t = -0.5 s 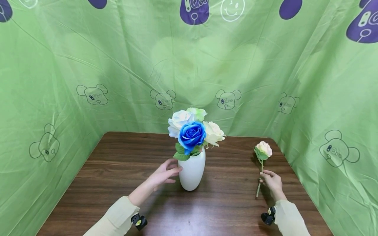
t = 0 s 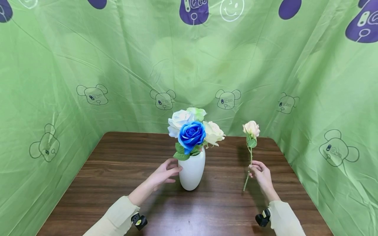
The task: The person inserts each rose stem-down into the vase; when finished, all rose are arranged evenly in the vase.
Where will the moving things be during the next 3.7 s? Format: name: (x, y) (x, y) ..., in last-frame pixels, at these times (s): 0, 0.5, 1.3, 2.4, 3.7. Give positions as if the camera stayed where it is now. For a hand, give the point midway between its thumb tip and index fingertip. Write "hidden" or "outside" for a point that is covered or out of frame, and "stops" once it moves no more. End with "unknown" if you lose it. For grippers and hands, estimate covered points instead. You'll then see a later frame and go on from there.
peach pink rose: (252, 145) (243, 138) (250, 118) (211, 122) (216, 129)
right hand: (250, 166) (240, 164) (230, 143) (200, 150) (212, 131)

